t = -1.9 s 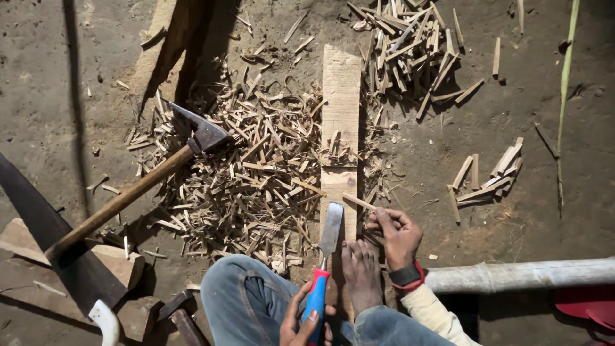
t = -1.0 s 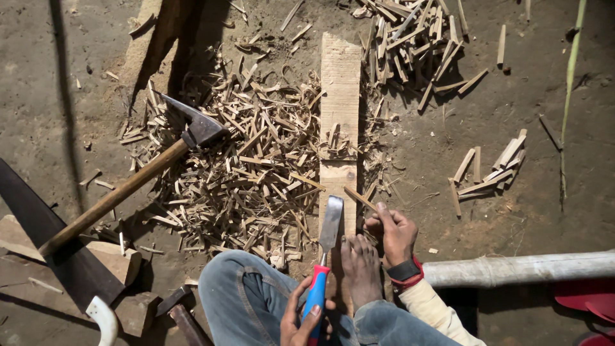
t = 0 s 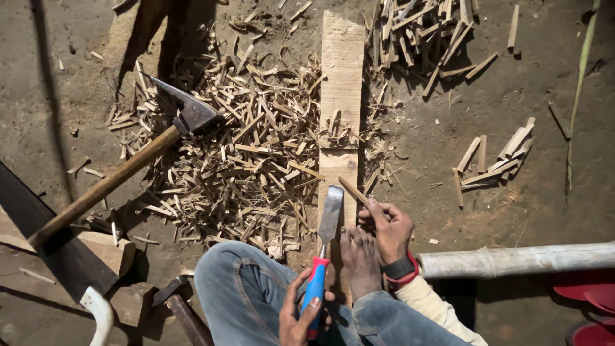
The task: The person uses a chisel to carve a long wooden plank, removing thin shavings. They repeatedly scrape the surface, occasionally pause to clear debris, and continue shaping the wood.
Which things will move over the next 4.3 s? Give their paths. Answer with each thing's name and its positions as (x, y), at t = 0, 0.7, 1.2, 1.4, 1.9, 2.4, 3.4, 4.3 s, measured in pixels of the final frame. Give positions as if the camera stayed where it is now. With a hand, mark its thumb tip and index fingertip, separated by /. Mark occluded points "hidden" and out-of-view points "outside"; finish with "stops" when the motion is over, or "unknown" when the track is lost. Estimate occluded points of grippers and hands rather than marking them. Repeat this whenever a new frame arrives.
chisel with blue and red handle: (321, 257) (321, 255) (322, 254) (322, 253) (325, 251) (340, 252) (335, 250) (335, 250)
left hand: (316, 300)/(308, 271) (317, 299)/(308, 270) (318, 297)/(309, 269) (318, 296)/(310, 269) (324, 293)/(313, 266) (348, 297)/(332, 267) (275, 111)/(276, 94) (281, 153)/(276, 144)
right hand: (373, 202)/(369, 206) (370, 203)/(371, 198) (363, 207)/(368, 201) (361, 208)/(367, 196) (363, 204)/(363, 196) (369, 200)/(365, 197) (367, 203)/(367, 192) (365, 204)/(365, 194)

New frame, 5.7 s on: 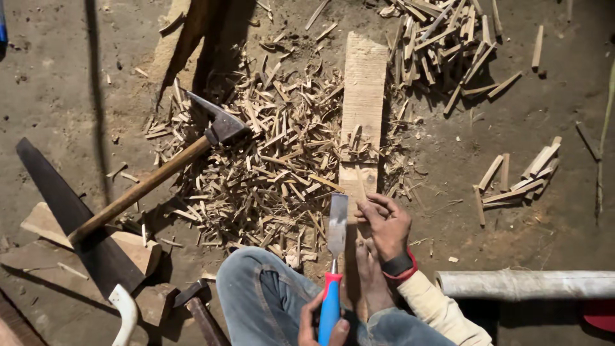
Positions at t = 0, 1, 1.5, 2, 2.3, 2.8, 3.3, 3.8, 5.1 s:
chisel with blue and red handle: (334, 270) (342, 271) (345, 253) (346, 268) (348, 257) (348, 240) (349, 262) (323, 234) (346, 244)
left hand: (347, 316)/(322, 288) (339, 309)/(334, 293) (343, 285)/(338, 270) (342, 286)/(336, 271) (348, 296)/(342, 280) (349, 273)/(341, 256) (347, 276)/(338, 255) (324, 280)/(312, 256) (341, 284)/(335, 267)
right hand: (364, 204)/(367, 195) (357, 205)/(379, 177) (358, 207)/(383, 179) (354, 207)/(384, 176) (357, 208)/(384, 177) (361, 208)/(387, 176) (356, 207)/(386, 175) (358, 206)/(371, 181) (351, 209)/(347, 197)

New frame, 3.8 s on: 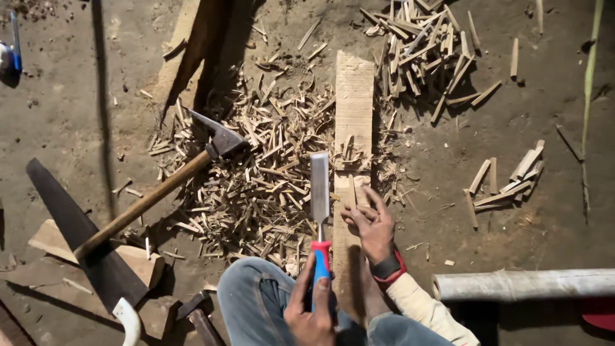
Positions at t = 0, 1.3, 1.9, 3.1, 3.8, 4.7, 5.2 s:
chisel with blue and red handle: (320, 237) (342, 247) (342, 234) (328, 254) (331, 253) (337, 239) (340, 260)
left hand: (321, 281)/(309, 259) (338, 286)/(332, 269) (338, 268)/(332, 252) (325, 287)/(319, 270) (328, 287)/(322, 267) (336, 275)/(331, 261) (338, 285)/(332, 267)
right hand: (353, 210)/(364, 187) (346, 214)/(342, 203) (347, 214)/(341, 202) (358, 210)/(353, 203) (361, 209)/(353, 204) (354, 202)/(343, 199) (356, 210)/(343, 202)

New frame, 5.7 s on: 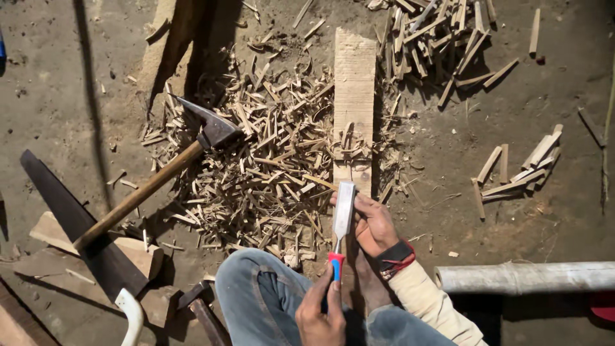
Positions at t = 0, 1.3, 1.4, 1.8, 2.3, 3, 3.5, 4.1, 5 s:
chisel with blue and red handle: (337, 251) (319, 234) (317, 239) (334, 245) (330, 245) (329, 247) (333, 252) (338, 225) (331, 253)
thin wooden peg: (350, 177) (349, 181) (349, 182) (350, 180) (349, 182) (348, 183) (347, 177) (355, 182) (366, 190)
left hand: (333, 284)/(328, 266) (318, 269)/(310, 248) (319, 277)/(311, 255) (333, 282)/(327, 260) (329, 282)/(321, 259) (326, 281)/(320, 259) (332, 287)/(326, 269) (339, 249)/(333, 234) (340, 286)/(320, 262)
right hand: (357, 198)/(340, 191) (352, 196)/(345, 190) (354, 197)/(347, 191) (354, 196)/(347, 189) (354, 199)/(353, 188) (346, 203)/(352, 187) (348, 199)/(359, 183) (348, 197)/(357, 181) (373, 203)/(373, 193)

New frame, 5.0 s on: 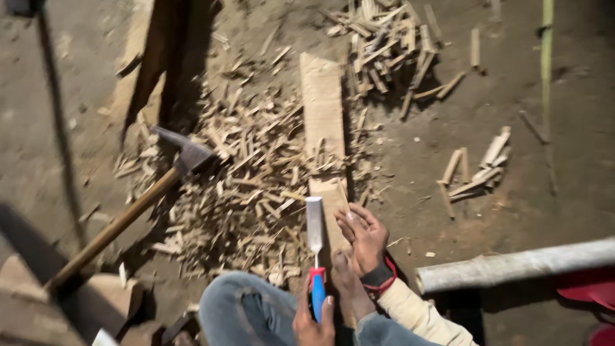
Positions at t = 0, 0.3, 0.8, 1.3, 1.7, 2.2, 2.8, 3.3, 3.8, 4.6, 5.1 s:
chisel with blue and red handle: (316, 265) (313, 268) (310, 268) (311, 268) (312, 267) (314, 266) (321, 267) (328, 275) (328, 254) (331, 250) (327, 253)
thin wooden peg: (344, 200) (408, 169) hidden hidden hidden hidden hidden hidden hidden hidden hidden
thin wooden peg: hidden hidden hidden hidden (424, 173) (338, 202) (332, 199) (332, 198) hidden hidden hidden
left hand: (328, 297)/(306, 275) (327, 297)/(303, 273) (326, 297)/(301, 275) (326, 298)/(300, 275) (327, 297)/(302, 274) (329, 296)/(304, 274) (326, 307)/(313, 282) (329, 311)/(322, 292) (326, 285)/(319, 269) (335, 288)/(327, 265) (329, 283)/(321, 265)
right hand: (352, 212)/(351, 203) (410, 189)/(410, 178) (460, 95)/(478, 82) (483, 159)/(488, 155) (424, 187)/(430, 176) (340, 221)/(342, 205) (335, 212)/(332, 202) (332, 210)/(327, 204) (330, 209)/(327, 200) (332, 205)/(326, 197) (333, 203)/(331, 194)

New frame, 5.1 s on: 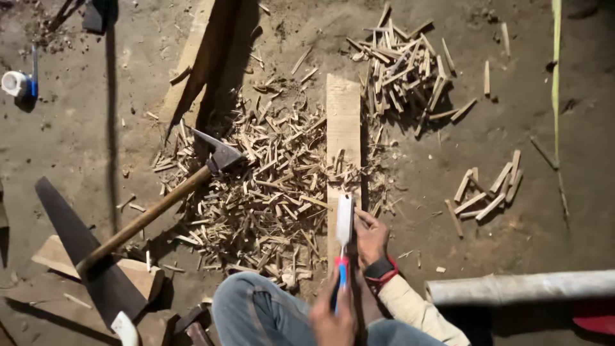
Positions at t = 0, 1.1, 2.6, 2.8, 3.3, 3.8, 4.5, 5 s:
chisel with blue and red handle: (342, 255) (340, 258) (340, 241) (322, 251) (335, 261) (339, 272) (337, 263) (339, 246)
left hand: (342, 284)/(335, 266) (340, 292)/(332, 272) (341, 271)/(333, 252) (324, 285)/(317, 264) (337, 295)/(328, 275) (340, 308)/(334, 289) (340, 294)/(333, 278) (342, 275)/(335, 260)
right hand: (351, 208)/(349, 200) (350, 213)/(350, 207) (350, 213)/(350, 205) (353, 216)/(351, 207) (350, 218)/(353, 208) (349, 216)/(359, 198) (350, 215)/(360, 196) (349, 210)/(363, 193)

